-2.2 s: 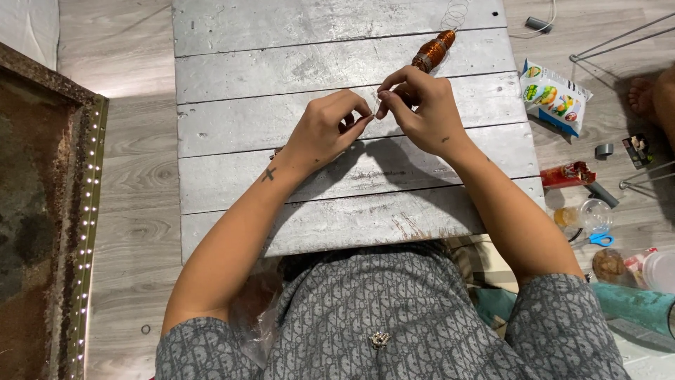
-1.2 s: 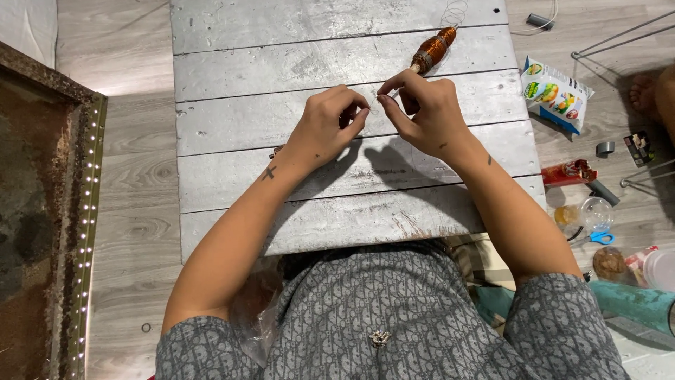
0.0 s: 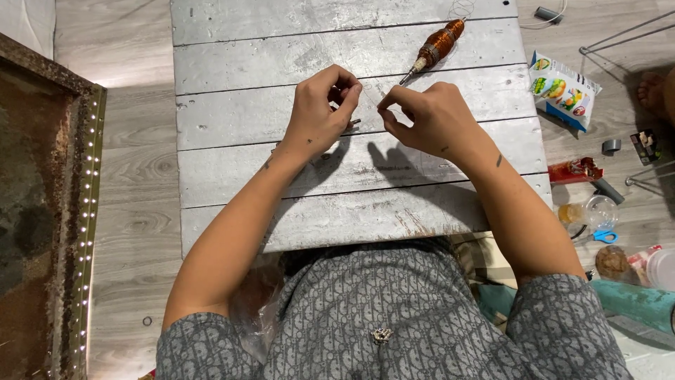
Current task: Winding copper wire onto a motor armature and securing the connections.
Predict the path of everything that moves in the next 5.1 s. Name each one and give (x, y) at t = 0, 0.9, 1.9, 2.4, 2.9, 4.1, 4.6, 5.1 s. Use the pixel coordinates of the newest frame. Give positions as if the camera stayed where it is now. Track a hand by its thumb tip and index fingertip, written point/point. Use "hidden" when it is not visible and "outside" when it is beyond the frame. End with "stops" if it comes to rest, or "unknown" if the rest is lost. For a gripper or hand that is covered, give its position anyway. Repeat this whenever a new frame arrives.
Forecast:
thin copper wire strand: (370, 96) (371, 95) (407, 77) (474, 89) (495, 96) (368, 89) (382, 112) (391, 127)
left hand: (358, 89)/(358, 94) (366, 99)/(362, 100) (358, 95)/(353, 97) (353, 96)/(347, 99) (359, 113)/(356, 112) (365, 102)/(360, 85) (381, 122)/(381, 106) (392, 142)/(378, 120)
right hand: (391, 112)/(386, 111) (382, 99)/(382, 90) (469, 75)/(475, 63) (639, 82)/(625, 88) (663, 89)/(666, 86) (377, 113)/(369, 87) (398, 99)/(390, 107) (410, 109)/(407, 122)

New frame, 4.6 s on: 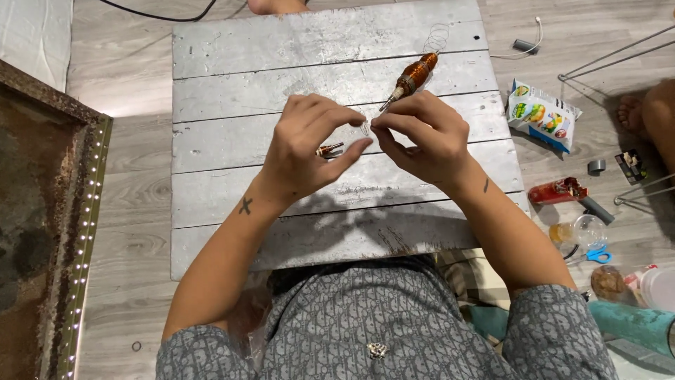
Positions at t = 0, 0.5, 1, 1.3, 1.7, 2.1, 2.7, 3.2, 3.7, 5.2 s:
thin copper wire strand: (367, 126) (374, 138) (380, 142) (379, 144) (377, 147) (376, 147) (377, 142) (374, 148) (372, 134) (365, 125)
left hand: (366, 134)/(365, 121) (376, 151)/(361, 131) (371, 144)/(366, 137) (369, 144)/(370, 139) (366, 148)/(369, 145) (368, 150)/(364, 143) (365, 138)/(366, 135) (366, 136)/(370, 137) (364, 131)/(370, 134) (350, 121)/(350, 123)
right hand: (381, 115)/(373, 121) (390, 123)/(388, 134) (394, 128)/(391, 139) (393, 126)/(389, 139) (397, 125)/(388, 140) (395, 124)/(387, 142) (400, 118)/(393, 135) (390, 126)/(383, 139) (385, 124)/(380, 133) (367, 142)/(404, 153)

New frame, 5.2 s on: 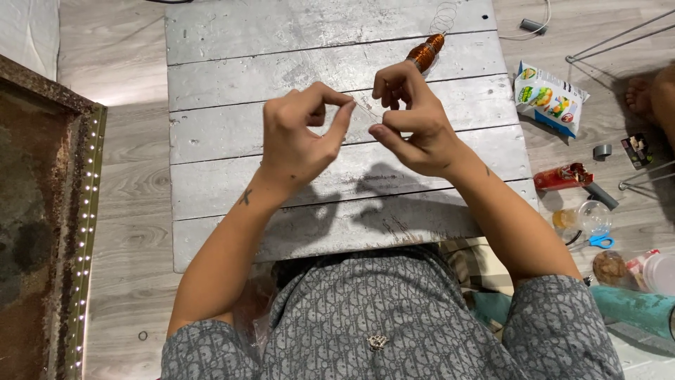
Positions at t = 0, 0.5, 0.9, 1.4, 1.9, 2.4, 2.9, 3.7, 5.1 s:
thin copper wire strand: (365, 112) (362, 108) (358, 101) (363, 106) (358, 103) (353, 111) (352, 105) (358, 103) (351, 99)
left hand: (349, 108)/(349, 110) (355, 111)/(351, 113) (342, 103)/(341, 105) (341, 107)/(346, 104) (340, 103)/(346, 101) (340, 110)/(347, 107) (337, 102)/(341, 104) (350, 109)/(354, 109) (340, 93)/(340, 96)
right hand: (366, 130)/(405, 142) (360, 119)/(376, 131) (374, 129)/(394, 148) (388, 102)/(382, 126) (382, 100)/(378, 132) (365, 119)/(360, 128) (359, 110)/(360, 112) (361, 113)/(381, 99) (364, 118)/(360, 125)

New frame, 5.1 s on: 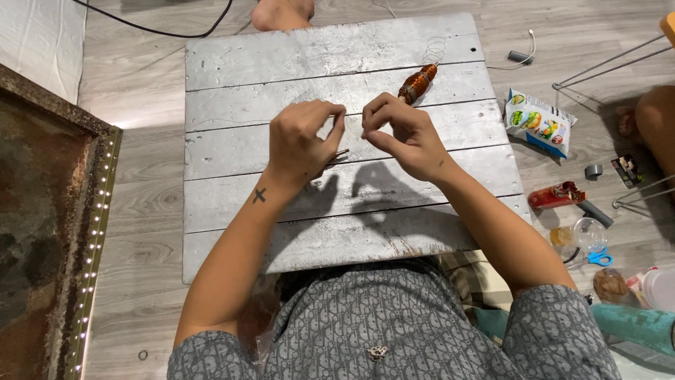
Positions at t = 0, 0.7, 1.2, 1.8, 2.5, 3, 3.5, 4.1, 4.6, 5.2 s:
thin copper wire strand: (353, 116) (374, 91) (352, 112) (366, 107) (376, 106) (401, 114) (383, 142) (376, 158) (385, 155) (408, 154)
left hand: (343, 111)/(343, 113) (324, 104)/(323, 108) (340, 111)/(335, 116) (331, 104)/(332, 110) (340, 106)/(312, 138) (350, 113)/(320, 142) (374, 139)/(348, 154) (375, 153)/(341, 167) (367, 145)/(332, 159) (361, 136)/(323, 149)
right hand: (365, 133)/(361, 138) (433, 77)/(431, 62) (372, 119)/(373, 105) (397, 106)/(430, 132) (417, 102)/(458, 125) (457, 107)/(495, 133) (448, 128)/(460, 83) (380, 157)/(400, 173) (400, 156)/(423, 177) (459, 169)/(479, 192)

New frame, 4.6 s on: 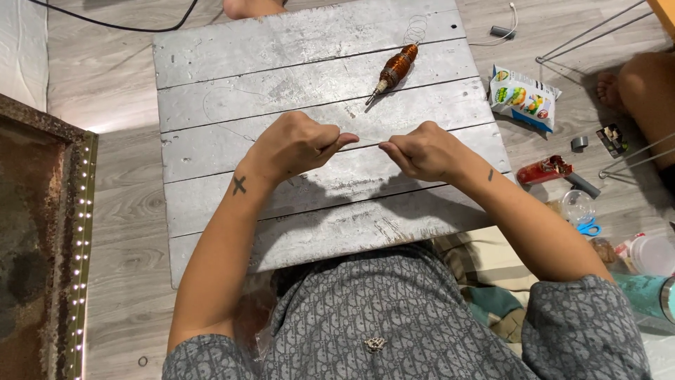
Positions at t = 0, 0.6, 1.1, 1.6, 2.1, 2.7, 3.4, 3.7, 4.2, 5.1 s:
thin copper wire strand: (369, 142) (392, 140) (416, 145) (352, 127) (329, 124) (398, 118) (422, 129) (438, 136) (453, 135) (347, 113)
left hand: (350, 134)/(314, 151) (342, 125)/(304, 142) (336, 123)/(297, 143) (326, 122)/(292, 143) (322, 118)/(282, 144) (310, 111)/(274, 137) (409, 130)/(360, 142) (433, 139)/(384, 138) (377, 124)/(346, 141) (346, 121)/(347, 110)
right hand: (385, 143)/(409, 163) (446, 152)/(467, 174) (499, 161)/(515, 188) (577, 152)/(575, 176) (340, 131)/(339, 134) (500, 132)/(492, 130) (562, 132)/(549, 95) (439, 140)/(426, 145) (568, 149)/(559, 145) (364, 131)/(352, 93)

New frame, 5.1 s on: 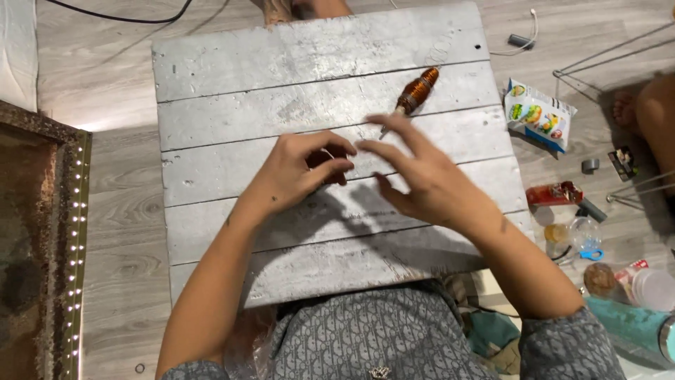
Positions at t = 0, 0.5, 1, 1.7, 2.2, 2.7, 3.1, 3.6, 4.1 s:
thin copper wire strand: (353, 158) (355, 152) (358, 147) (358, 141) (359, 143) (361, 150) (363, 141) (359, 137) (357, 138)
left hand: (351, 169)/(353, 155) (345, 156)/(349, 141) (349, 147)/(355, 142) (346, 148)/(355, 139) (348, 147)/(354, 141) (352, 153)/(358, 152) stops
right hand: (370, 177)/(360, 142) (364, 148)/(362, 151) (365, 145)/(368, 145) (366, 138)/(362, 133) (366, 138)/(366, 138) (368, 143)/(366, 146) (369, 137)/(375, 140) (369, 136)/(372, 143) (366, 135)/(366, 140)

